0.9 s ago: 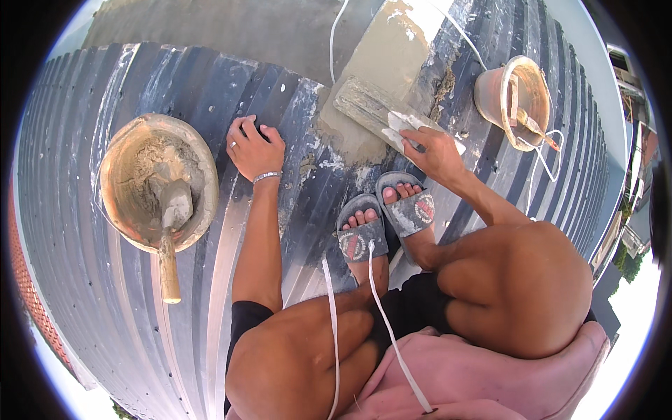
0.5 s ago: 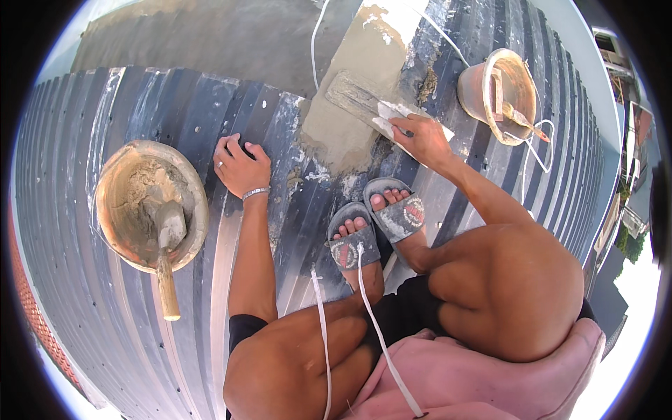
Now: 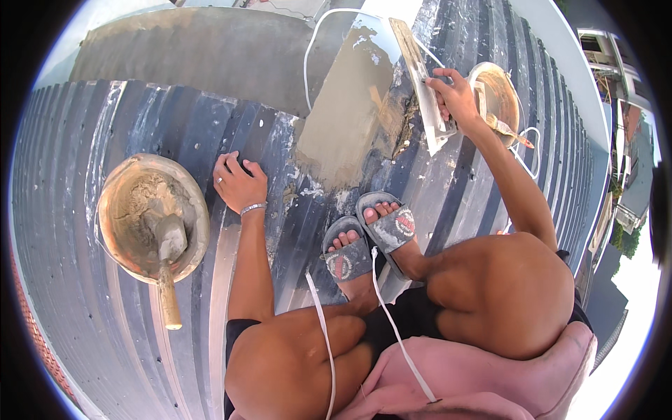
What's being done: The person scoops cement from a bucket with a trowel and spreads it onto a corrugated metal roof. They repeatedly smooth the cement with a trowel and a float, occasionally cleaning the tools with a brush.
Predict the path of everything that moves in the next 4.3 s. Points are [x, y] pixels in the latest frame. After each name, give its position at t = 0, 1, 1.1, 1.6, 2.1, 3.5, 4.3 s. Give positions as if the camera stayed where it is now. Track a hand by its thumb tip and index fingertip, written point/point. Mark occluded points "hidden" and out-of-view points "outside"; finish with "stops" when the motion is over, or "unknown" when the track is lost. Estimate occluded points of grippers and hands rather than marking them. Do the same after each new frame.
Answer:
long rectangular metal plastering float: [419, 84] [391, 153] [386, 153] [384, 127] [367, 179] [378, 150] [365, 221]
left hand: [245, 159]/[236, 150] [242, 158]/[234, 148] [243, 160]/[236, 149] [241, 171]/[240, 162] [242, 173]/[244, 166] [249, 173]/[249, 170] [248, 172]/[248, 169]
right hand: [435, 78]/[437, 73] [409, 136]/[397, 150] [403, 137]/[391, 150] [401, 109]/[392, 122] [380, 163]/[377, 178] [390, 135]/[383, 143] [375, 199]/[379, 225]

